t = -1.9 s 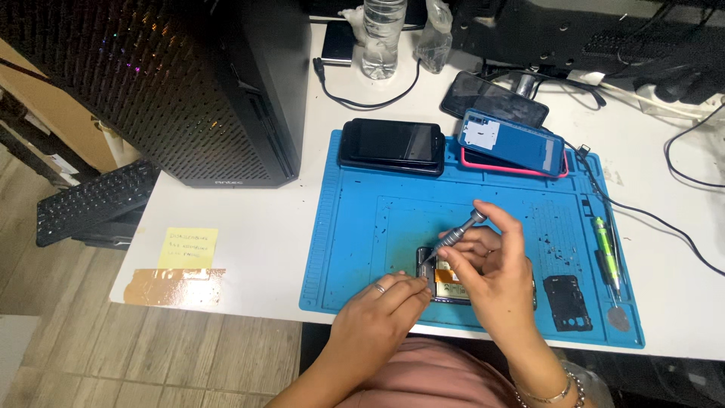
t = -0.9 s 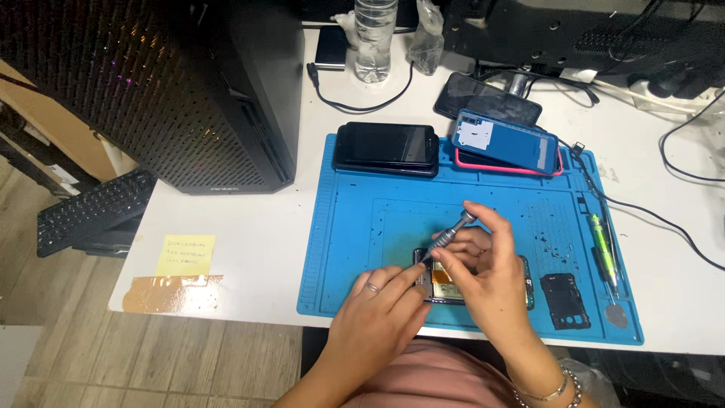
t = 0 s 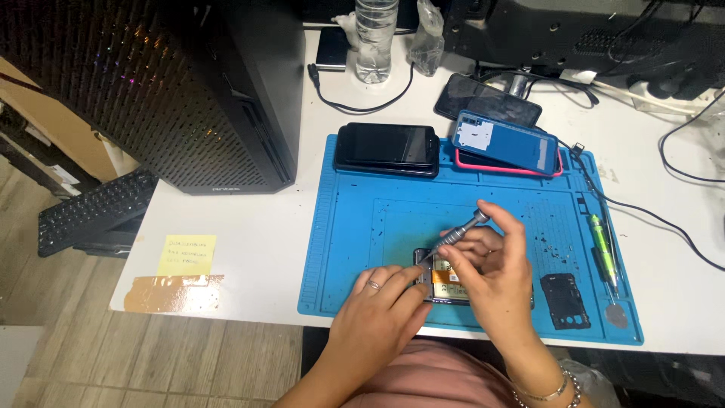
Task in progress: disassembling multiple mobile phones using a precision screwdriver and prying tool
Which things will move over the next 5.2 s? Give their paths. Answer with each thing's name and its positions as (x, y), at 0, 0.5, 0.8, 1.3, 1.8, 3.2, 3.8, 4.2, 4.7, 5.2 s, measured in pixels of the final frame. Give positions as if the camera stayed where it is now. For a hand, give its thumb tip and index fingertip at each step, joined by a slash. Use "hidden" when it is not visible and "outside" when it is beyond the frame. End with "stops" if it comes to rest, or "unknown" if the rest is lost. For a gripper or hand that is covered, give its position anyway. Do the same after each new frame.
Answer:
silver precision screwdriver: (455, 235) (454, 237) (451, 237) (449, 239) (426, 247) (436, 242) (443, 242) (444, 239) (432, 245) (451, 226)
right hand: (442, 252)/(478, 205) (440, 255)/(477, 208) (438, 257)/(471, 209) (437, 258)/(470, 210) (428, 265)/(428, 224) (435, 260)/(445, 220) (423, 260)/(458, 219) (424, 258)/(460, 216) (431, 262)/(437, 225) (443, 244)/(468, 197)

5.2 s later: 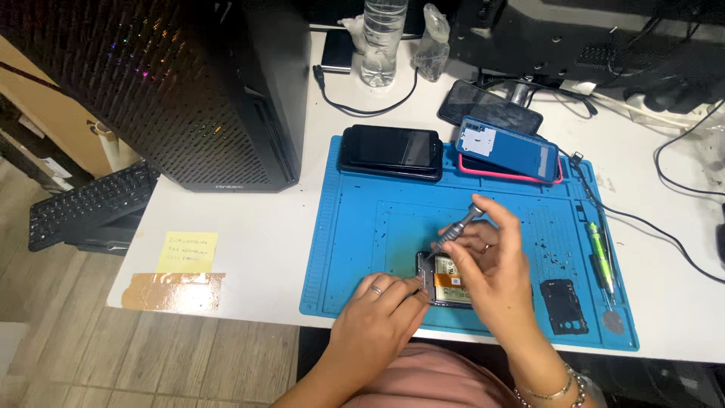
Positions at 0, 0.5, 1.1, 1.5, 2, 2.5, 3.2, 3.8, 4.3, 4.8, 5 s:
silver precision screwdriver: (455, 230) (410, 183) (406, 178) (431, 178) (482, 262) (474, 274) (458, 293) (451, 286) stops
left hand: (430, 304)/(426, 294) (428, 303)/(426, 293) (427, 301)/(424, 294) (428, 302)/(424, 293) (432, 308)/(422, 274) (432, 307)/(424, 284) stops
right hand: (447, 248)/(473, 202) (401, 202)/(418, 157) (397, 193)/(418, 152) (416, 193)/(448, 153) (472, 275)/(513, 235) (464, 287)/(502, 247) (446, 309)/(479, 280) (453, 299)/(465, 263) (440, 302)/(482, 270) (453, 299)/(471, 266) (440, 304)/(478, 274)

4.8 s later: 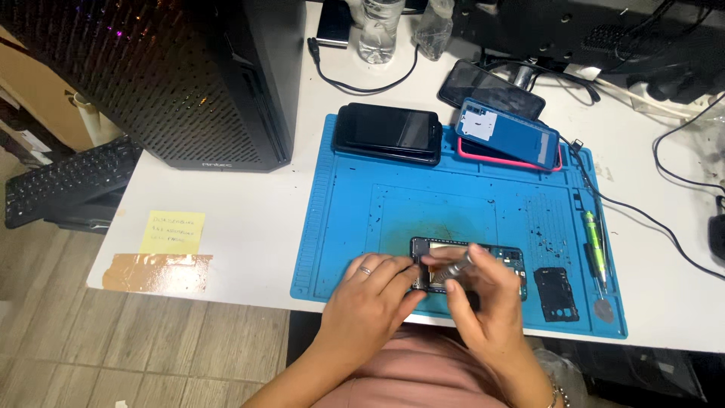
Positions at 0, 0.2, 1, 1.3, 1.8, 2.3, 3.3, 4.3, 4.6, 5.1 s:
silver precision screwdriver: (451, 270) (453, 271) (454, 275) (448, 281) (453, 273) (454, 272) (467, 252) (395, 155) (402, 154) (469, 235)
right hand: (450, 283)/(471, 250) (435, 289)/(476, 258) (434, 293)/(482, 268) (440, 300)/(464, 273) (439, 292)/(471, 262) (431, 292)/(476, 257) (441, 276)/(495, 224) (389, 178)/(397, 125) (395, 177)/(409, 123) (455, 257)/(500, 204)

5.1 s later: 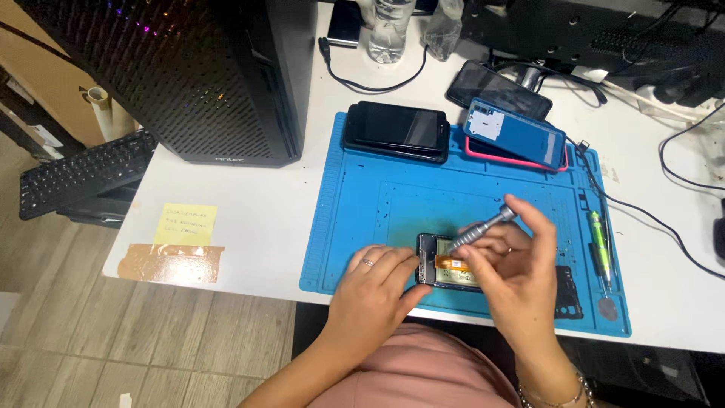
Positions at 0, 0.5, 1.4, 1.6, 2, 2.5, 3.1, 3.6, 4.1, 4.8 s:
silver precision screwdriver: (476, 232) (459, 256) (451, 262) (446, 263) (444, 261) (449, 263) (436, 269) (441, 258) (449, 266) (449, 263)
right hand: (461, 253)/(506, 202) (447, 276)/(483, 231) (441, 283)/(475, 241) (444, 278)/(458, 243) (439, 280)/(457, 242) (432, 283)/(471, 244) (437, 288)/(450, 253) (429, 282)/(460, 240) (440, 282)/(467, 248) (434, 284)/(468, 245)

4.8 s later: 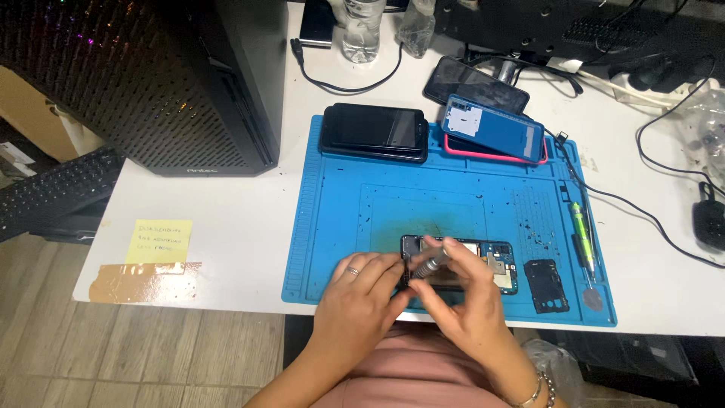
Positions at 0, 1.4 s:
silver precision screwdriver: (429, 264) (385, 154)
right hand: (416, 285)/(446, 245) (374, 176)/(388, 122)

